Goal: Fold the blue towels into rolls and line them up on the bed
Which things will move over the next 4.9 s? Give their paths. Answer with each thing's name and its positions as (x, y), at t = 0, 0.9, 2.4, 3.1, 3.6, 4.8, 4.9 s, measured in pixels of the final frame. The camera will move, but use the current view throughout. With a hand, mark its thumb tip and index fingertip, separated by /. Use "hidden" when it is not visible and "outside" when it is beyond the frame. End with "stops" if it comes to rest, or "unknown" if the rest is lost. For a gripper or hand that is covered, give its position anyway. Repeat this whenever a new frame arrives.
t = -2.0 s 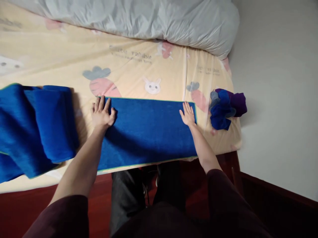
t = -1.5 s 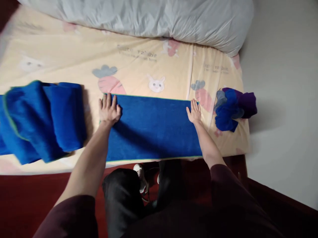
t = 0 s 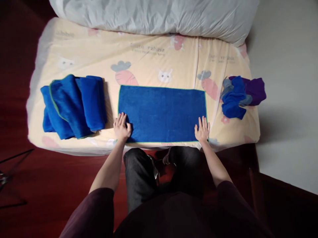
blue towel with green trim: (162, 114) (162, 114) (162, 114) (159, 113) (164, 122) (188, 203) (196, 215)
left hand: (129, 123)/(127, 114) (130, 123)/(127, 114) (165, 143)/(166, 145) (165, 145)/(167, 147) (156, 157)/(159, 159) unknown
right hand: (197, 125)/(200, 117) (197, 125)/(199, 118) (163, 92)/(163, 88) (161, 87)/(164, 83) (169, 77)/(175, 73) outside outside

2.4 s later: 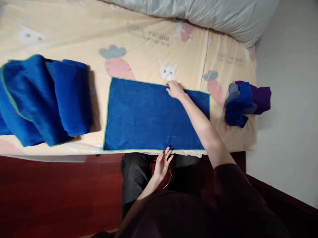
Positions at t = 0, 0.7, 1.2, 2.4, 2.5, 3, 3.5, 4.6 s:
blue towel with green trim: (158, 116) (159, 117) (168, 133) hidden hidden outside (183, 134) (164, 121)
left hand: (163, 152)/(165, 153) (163, 154)/(165, 156) (155, 174)/(157, 174) unknown
right hand: (164, 90)/(164, 85) (163, 86)/(166, 80) (180, 78)/(187, 73) unknown

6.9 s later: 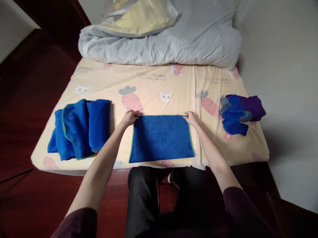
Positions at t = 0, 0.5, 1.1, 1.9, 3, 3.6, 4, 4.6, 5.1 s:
left hand: (139, 118)/(137, 118) (136, 115)/(136, 113) (152, 129)/(149, 120) (137, 169)/(133, 158) (130, 163)/(136, 154) (129, 166)/(135, 156) (127, 165)/(131, 156) (127, 157)/(128, 159) (126, 158)/(127, 160)
right hand: (183, 117)/(183, 115) (183, 115)/(184, 113) (169, 129)/(171, 120) (192, 160)/(191, 152) (195, 157)/(189, 152) (192, 159)/(185, 153) (194, 158)/(187, 152) (193, 152)/(191, 150) (194, 152)/(192, 150)

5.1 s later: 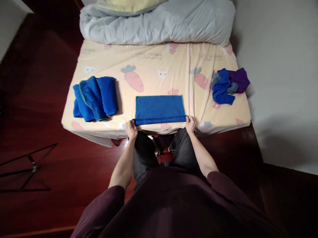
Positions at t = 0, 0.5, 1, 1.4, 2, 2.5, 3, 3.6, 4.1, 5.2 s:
left hand: (133, 121)/(134, 124) (134, 122)/(135, 123) (134, 122)/(134, 122) (139, 126)/(140, 120) (136, 126)/(140, 120) (134, 124)/(135, 120) (132, 122)/(133, 120) (132, 122)/(132, 120) (133, 122)/(132, 120) (138, 127)/(138, 119)
right hand: (187, 116)/(186, 117) (186, 116)/(185, 117) (186, 116)/(185, 117) (184, 121)/(181, 118) (185, 122)/(180, 117) (185, 122)/(183, 119) (185, 119)/(185, 119) (185, 118)/(185, 119) (186, 119)/(186, 117) (183, 123)/(181, 117)

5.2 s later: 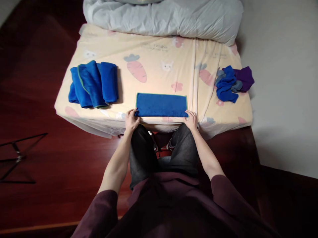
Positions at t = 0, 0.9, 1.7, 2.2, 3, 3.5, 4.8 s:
left hand: (138, 118)/(139, 110) (134, 117)/(137, 109) (132, 113)/(133, 110) (133, 112)/(133, 108) (133, 112)/(134, 108) (135, 113)/(136, 109) (136, 117)/(140, 108)

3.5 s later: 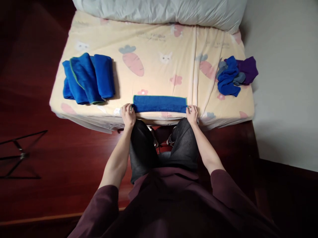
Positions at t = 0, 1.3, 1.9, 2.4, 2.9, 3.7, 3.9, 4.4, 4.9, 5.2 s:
blue towel with green trim: (160, 104) (160, 103) (160, 103) (160, 106) (161, 106) (161, 105) (161, 101) (172, 88) (139, 73) (99, 73)
right hand: (188, 108)/(186, 107) (187, 111)/(183, 104) (187, 107)/(186, 106) (188, 105)/(188, 104) (188, 107)/(188, 105) (188, 110)/(185, 106) (186, 108)/(185, 103) (155, 76)/(159, 70) (102, 37)/(122, 47) (33, 43)/(63, 46)

